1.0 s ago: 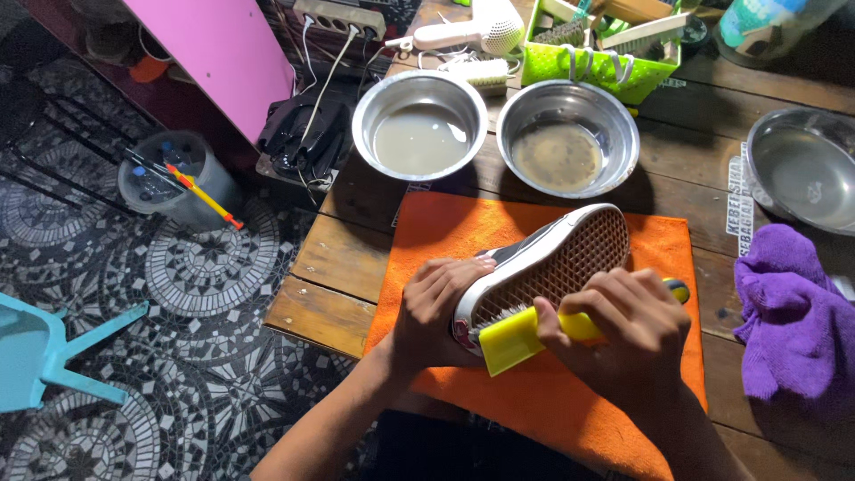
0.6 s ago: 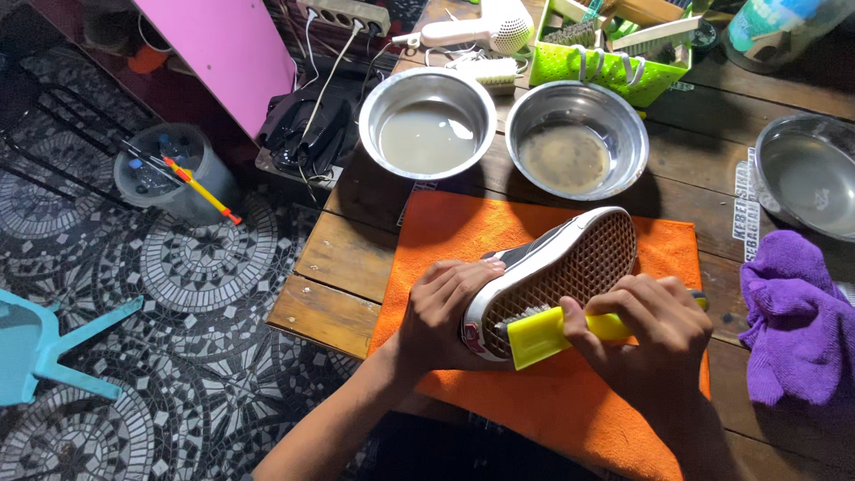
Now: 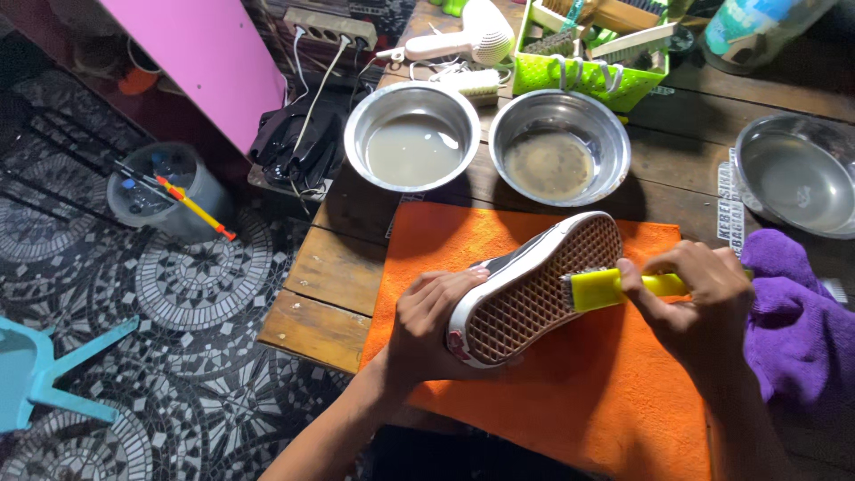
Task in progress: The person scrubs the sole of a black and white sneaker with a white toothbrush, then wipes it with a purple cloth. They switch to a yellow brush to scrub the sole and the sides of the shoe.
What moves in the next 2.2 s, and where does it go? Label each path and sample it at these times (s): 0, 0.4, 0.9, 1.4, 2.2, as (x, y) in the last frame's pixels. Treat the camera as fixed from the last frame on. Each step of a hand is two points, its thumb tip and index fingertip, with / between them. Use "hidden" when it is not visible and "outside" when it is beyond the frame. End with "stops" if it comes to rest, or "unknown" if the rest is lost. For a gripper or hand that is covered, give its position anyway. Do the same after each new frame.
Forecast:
black and white sneaker: (533, 289) (544, 286) (547, 284) (550, 284) (554, 286)
yellow scrub brush: (635, 285) (659, 274) (660, 266) (645, 264) (621, 274)
left hand: (519, 363)/(484, 281) (524, 360)/(489, 280) (528, 357)/(490, 277) (532, 352)/(494, 275) (536, 357)/(498, 281)
right hand: (618, 266)/(645, 281) (642, 259)/(668, 271) (647, 249)/(670, 264) (653, 282)/(660, 267) (624, 291)/(630, 263)

